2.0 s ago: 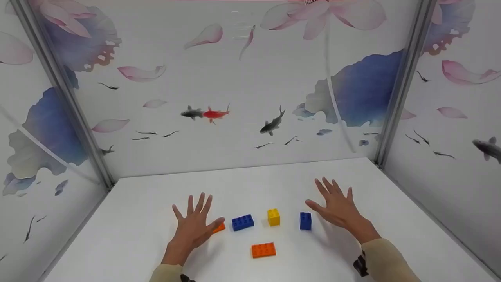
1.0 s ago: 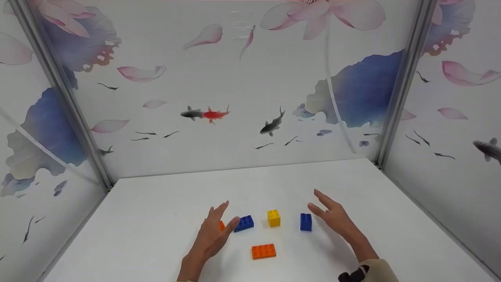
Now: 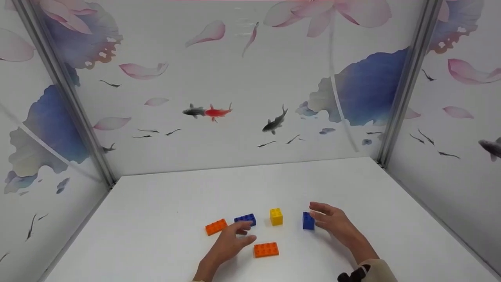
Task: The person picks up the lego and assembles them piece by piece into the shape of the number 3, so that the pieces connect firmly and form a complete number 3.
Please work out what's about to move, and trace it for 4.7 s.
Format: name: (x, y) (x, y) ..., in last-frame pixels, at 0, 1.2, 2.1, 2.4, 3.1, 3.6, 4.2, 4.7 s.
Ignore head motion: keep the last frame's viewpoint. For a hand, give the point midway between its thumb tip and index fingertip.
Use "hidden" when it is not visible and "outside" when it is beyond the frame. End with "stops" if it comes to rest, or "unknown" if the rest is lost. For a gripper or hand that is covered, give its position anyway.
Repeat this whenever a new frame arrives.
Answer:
small blue square lego brick: (308, 221) (308, 220) (293, 215) (288, 218) (275, 230) (273, 240) stops
left hand: (259, 230) (267, 246) stops
right hand: (313, 208) (310, 216) (297, 211) (290, 214) (278, 226) (275, 236) stops

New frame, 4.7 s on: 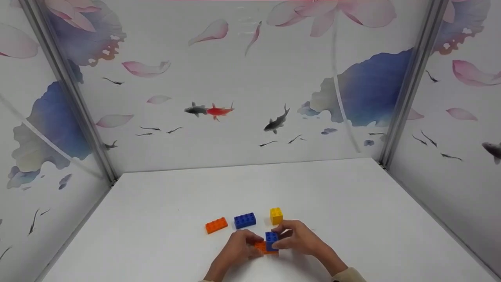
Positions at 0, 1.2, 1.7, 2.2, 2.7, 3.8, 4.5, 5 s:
long blue lego brick: (245, 221) (245, 221) (245, 221) (245, 221) (245, 220) (261, 220) (267, 233) (266, 233)
left hand: (266, 247) (256, 240) (243, 217) (244, 214) (244, 217) (260, 218) (266, 231) (268, 229)

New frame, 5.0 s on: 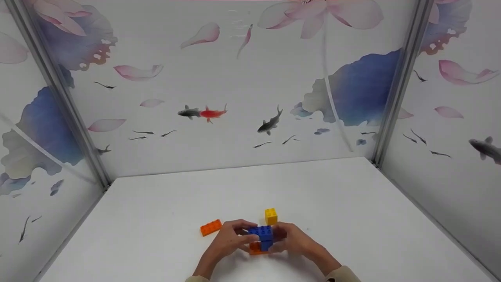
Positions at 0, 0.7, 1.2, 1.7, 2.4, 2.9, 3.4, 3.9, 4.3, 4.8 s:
right hand: (270, 241) (271, 240) (271, 240) (270, 240) (271, 240) (270, 240) (270, 240) (270, 239) (272, 239) (279, 224)

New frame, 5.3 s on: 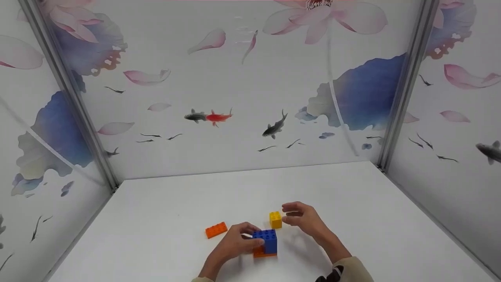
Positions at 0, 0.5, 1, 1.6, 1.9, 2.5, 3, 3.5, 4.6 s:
yellow square lego brick: (276, 220) (276, 220) (276, 219) (276, 215) (275, 211) (270, 221) (270, 228) stops
right hand: (285, 212) (284, 211) (281, 217) (282, 214) (281, 209) (275, 217) (274, 225) (276, 228) (276, 230)

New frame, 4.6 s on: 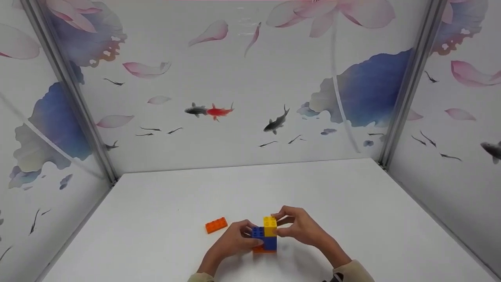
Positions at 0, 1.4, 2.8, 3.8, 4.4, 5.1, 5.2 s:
orange flat lego plate: (216, 225) (216, 225) (216, 225) (223, 203) (242, 199) (263, 213) (264, 216)
left hand: (265, 236) (253, 227) (215, 225) (221, 202) (239, 200) (259, 211) (261, 214)

